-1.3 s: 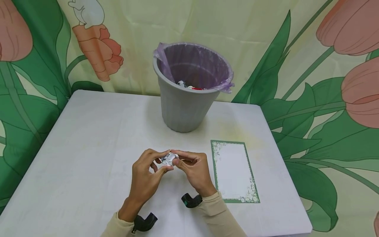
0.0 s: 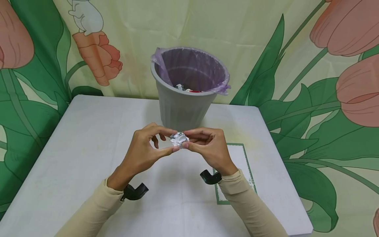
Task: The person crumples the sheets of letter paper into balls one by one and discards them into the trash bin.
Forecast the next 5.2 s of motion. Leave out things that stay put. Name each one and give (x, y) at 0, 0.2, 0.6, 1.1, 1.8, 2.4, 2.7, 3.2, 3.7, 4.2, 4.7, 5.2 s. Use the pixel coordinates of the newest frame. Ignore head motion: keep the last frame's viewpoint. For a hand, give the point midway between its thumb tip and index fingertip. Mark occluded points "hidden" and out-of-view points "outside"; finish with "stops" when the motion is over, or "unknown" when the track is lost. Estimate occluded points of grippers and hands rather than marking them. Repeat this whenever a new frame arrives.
crumpled white paper ball: (179, 139) (180, 135) (184, 125) (187, 111) (192, 86) (194, 70) (193, 68) (185, 86) stops
left hand: (178, 142) (180, 138) (183, 127) (187, 113) (193, 87) (194, 70) (195, 67) (193, 66) (195, 68) (206, 98) (212, 130) (219, 152)
right hand: (185, 140) (187, 136) (191, 126) (195, 112) (200, 85) (199, 69) (199, 68) (200, 67) (216, 66) (239, 91) (238, 126) (242, 145)

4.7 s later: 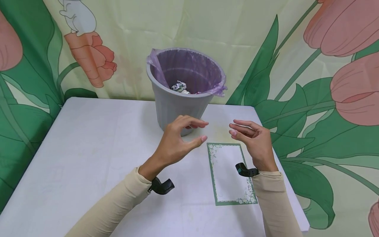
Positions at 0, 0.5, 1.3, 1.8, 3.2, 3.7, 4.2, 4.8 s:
green-bordered letter paper: (230, 172) (230, 172) (230, 172) (230, 172) (232, 173) (221, 175) (207, 167) (207, 166)
left hand: (208, 131) (215, 153) (220, 168) (219, 170) (215, 166) (204, 160) (190, 156) (194, 161)
right hand: (235, 127) (239, 146) (244, 164) (248, 168) (248, 168) (237, 170) (225, 179) (225, 166)

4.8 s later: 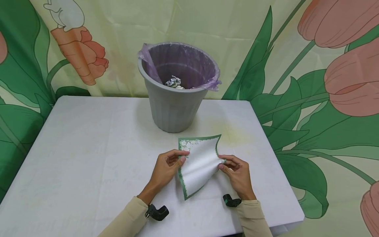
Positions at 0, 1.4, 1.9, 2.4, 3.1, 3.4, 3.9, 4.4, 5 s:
green-bordered letter paper: (199, 163) (193, 157) (191, 157) (188, 156) (184, 158) (183, 158) (184, 158) (184, 161) (182, 163)
right hand: (221, 162) (213, 152) (208, 152) (197, 154) (189, 157) (188, 157) (190, 154) (192, 157) (188, 156)

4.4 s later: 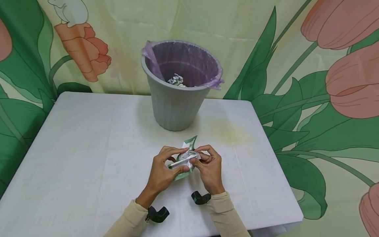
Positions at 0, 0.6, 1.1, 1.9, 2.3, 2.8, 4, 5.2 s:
green-bordered letter paper: (185, 159) (184, 160) (183, 163) (182, 166) (179, 164) stops
left hand: (191, 159) (187, 162) (187, 161) (185, 161) (182, 160) (180, 158) (182, 162) (178, 157)
right hand: (194, 155) (189, 154) (186, 157) (185, 159) (184, 159) (182, 162) (186, 154) (180, 156)

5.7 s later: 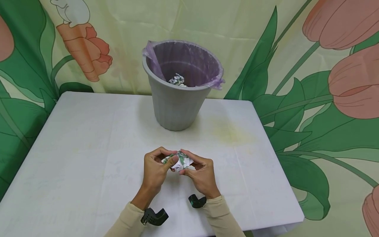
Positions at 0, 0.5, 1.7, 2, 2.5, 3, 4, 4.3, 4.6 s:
green-bordered letter paper: (180, 161) (180, 159) (181, 163) (182, 162) (180, 154) (181, 156) (178, 157) (179, 153) (181, 153)
left hand: (179, 156) (180, 156) (185, 165) (184, 162) (180, 157) (180, 160) (177, 155) stops
right hand: (182, 162) (181, 161) (185, 164) (185, 160) (184, 150) (183, 152) (179, 152) (181, 151) (183, 150)

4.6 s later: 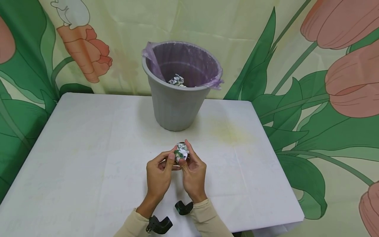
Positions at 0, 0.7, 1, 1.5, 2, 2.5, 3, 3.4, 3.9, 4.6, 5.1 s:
green-bordered letter paper: (181, 152) (175, 154) (175, 157) (175, 159) (178, 160) (174, 159) (172, 158) (171, 161) (175, 159) (185, 151) (179, 139)
left hand: (177, 153) (177, 153) (177, 156) (176, 160) (177, 158) (175, 158) (176, 161) (169, 159) (173, 157) (183, 151) (178, 140)
right hand: (183, 150) (177, 153) (178, 154) (178, 155) (179, 158) (176, 158) (177, 154) (174, 160) (178, 158) (189, 148) (185, 139)

